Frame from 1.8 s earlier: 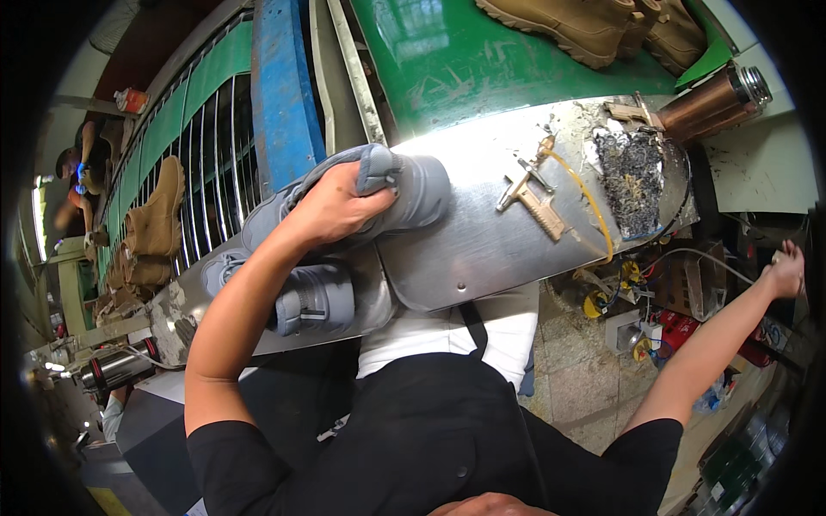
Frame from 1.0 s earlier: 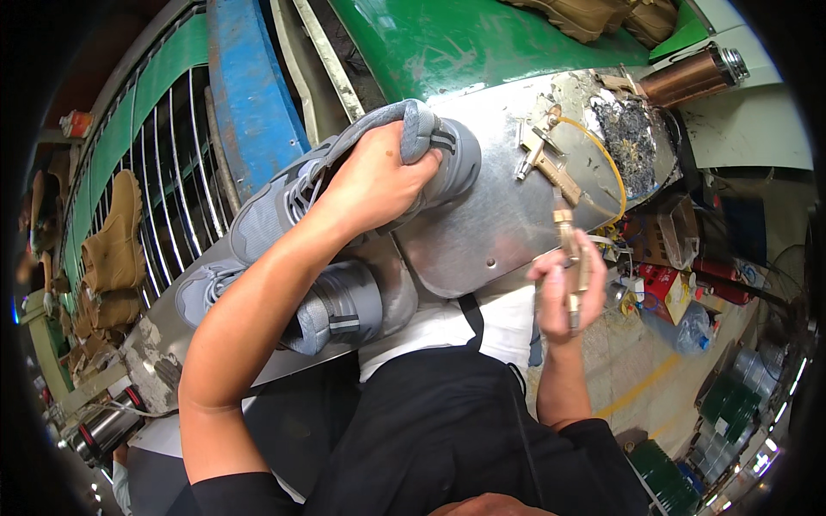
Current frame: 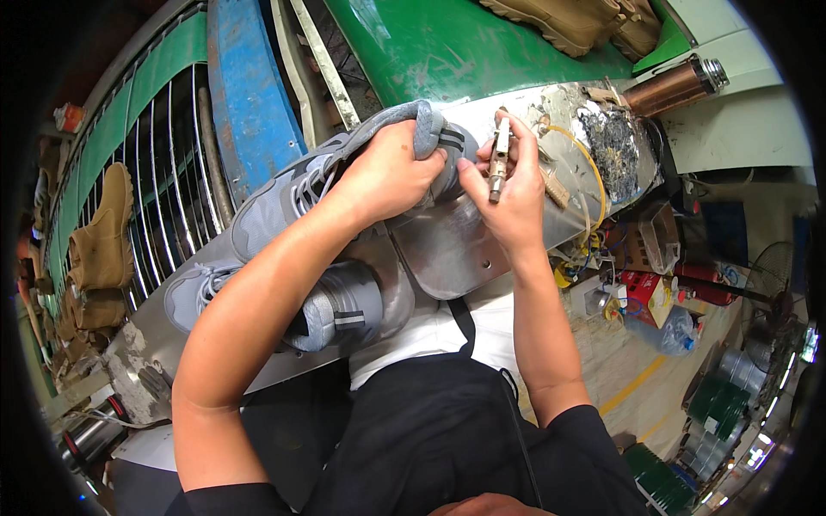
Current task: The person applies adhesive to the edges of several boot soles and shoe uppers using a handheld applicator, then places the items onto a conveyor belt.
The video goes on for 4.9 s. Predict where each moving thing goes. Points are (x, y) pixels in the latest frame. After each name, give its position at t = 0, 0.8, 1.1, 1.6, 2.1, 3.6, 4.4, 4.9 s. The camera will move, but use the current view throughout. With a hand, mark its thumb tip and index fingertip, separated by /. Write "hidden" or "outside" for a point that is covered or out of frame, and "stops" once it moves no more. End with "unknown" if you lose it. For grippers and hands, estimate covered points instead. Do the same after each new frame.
applicator gun with white hose: (498, 157) (495, 158) (517, 174) (494, 160) (494, 156) (516, 216) (504, 203) (488, 145)
right hand: (464, 164)/(503, 120) (467, 161)/(494, 113) (491, 179)/(513, 131) (464, 162)/(495, 113) (476, 155)/(499, 112) (497, 218)/(509, 170) (471, 205)/(505, 153) (468, 153)/(486, 100)

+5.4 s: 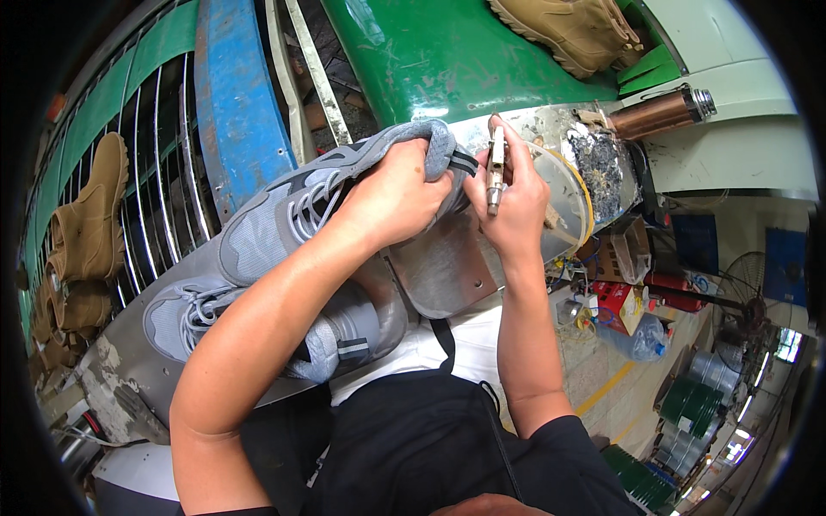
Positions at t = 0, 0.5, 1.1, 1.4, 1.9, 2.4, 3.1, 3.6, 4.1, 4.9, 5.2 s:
applicator gun with white hose: (496, 168) (485, 171) (492, 167) (512, 229) (488, 245) (479, 264) (515, 224) (495, 242) (506, 257) (491, 247) (510, 172)
right hand: (470, 172)/(496, 123) (465, 173)/(495, 118) (466, 176)/(494, 126) (497, 229)/(512, 185) (475, 240)/(484, 194) (464, 262)/(479, 216) (492, 220)/(506, 178) (478, 237)/(488, 193) (484, 255)/(499, 209) (468, 248)/(485, 203) (472, 182)/(506, 136)

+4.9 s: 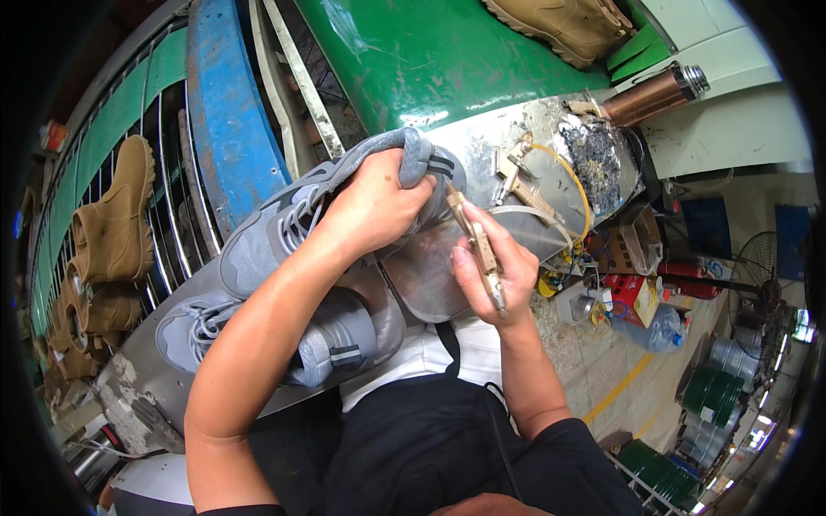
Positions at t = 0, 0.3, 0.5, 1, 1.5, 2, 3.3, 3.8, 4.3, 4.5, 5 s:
gray sneaker: (328, 204) (327, 201) (325, 200) (327, 196) (327, 195) (329, 195) (346, 217) stops
applicator gun with white hose: (480, 249) (496, 171) (487, 170) (482, 169) (476, 178) (479, 178) (495, 190) (500, 191) (494, 190) (513, 198) (505, 194)
tan boot: hidden hidden hidden hidden hidden hidden hidden (69, 355) (127, 391) (144, 368) (138, 379)
left hand: (430, 178)/(427, 172) (434, 183)/(431, 175) (430, 189)/(431, 185) (435, 196)/(436, 193) (431, 196)/(432, 195) (432, 198)/(434, 193) (87, 263)/(85, 265) unknown
right hand: (457, 251)/(470, 205) (458, 185)/(490, 135) (446, 177)/(483, 128) (443, 180)/(480, 128) (441, 194)/(481, 132) (446, 196)/(484, 132) (474, 208)/(503, 161) (478, 209)/(507, 162) (469, 211)/(497, 161) (491, 211)/(521, 166) (483, 211)/(513, 162)

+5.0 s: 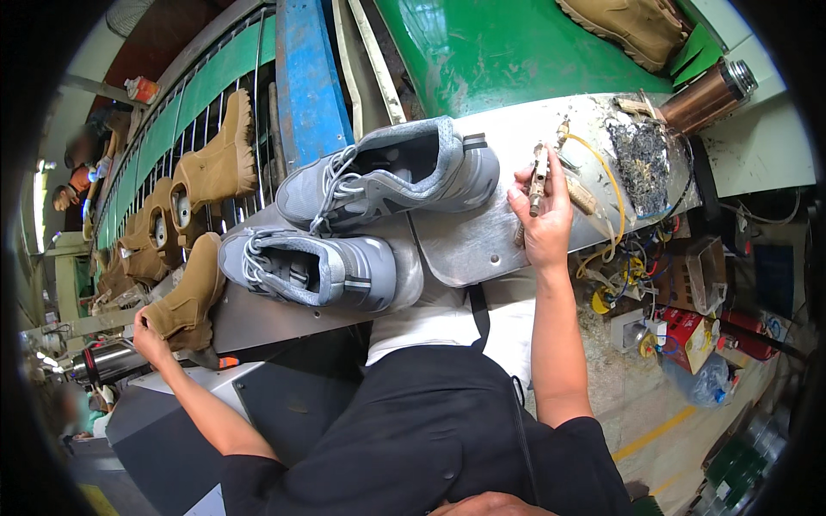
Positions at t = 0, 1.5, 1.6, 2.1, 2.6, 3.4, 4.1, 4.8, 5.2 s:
gray sneaker: (390, 175) (390, 175) (390, 175) (374, 180) (335, 154) (500, 24) outside stops
gray sneaker: (312, 270) (312, 270) (312, 270) (312, 270) (303, 271) (430, 22) outside stops
applicator gun with white hose: (538, 179) (540, 175) (542, 179) (551, 179) (561, 179) stops
tan boot: (190, 299) (176, 334) stops
tan boot: (217, 157) (171, 273) (174, 280) (166, 292) (160, 281) (205, 268) (251, 317) (203, 289) (198, 132)
left hand: (147, 316)/(143, 308) (171, 311)/(163, 311) (171, 309)/(164, 309) (162, 299)/(155, 298) (163, 290)/(156, 288) (221, 322)/(213, 327) (239, 405)/(227, 387) (223, 315)/(217, 336) (155, 112)/(155, 123)
right hand: (509, 189)/(545, 147) (524, 185)/(538, 132) (530, 190)/(533, 138) (414, 202)/(421, 182) (315, 231)/(332, 211) (476, 10)/outside outside (543, 266)/(542, 241) (534, 216)/(530, 197)

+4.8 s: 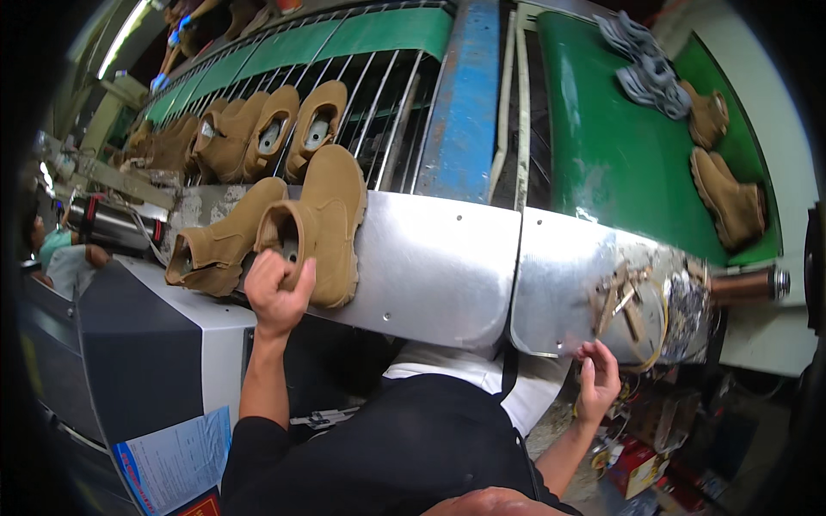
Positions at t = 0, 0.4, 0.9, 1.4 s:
tan boot: (316, 230) (418, 90) (493, 68) (493, 68)
left hand: (310, 263)/(291, 279) (375, 31)/(363, 41) (352, 87)/(345, 55) (283, 130)/(296, 113)
right hand: (588, 361)/(596, 342) (598, 321)/(604, 306) (595, 336)/(603, 323) (592, 313)/(613, 293)

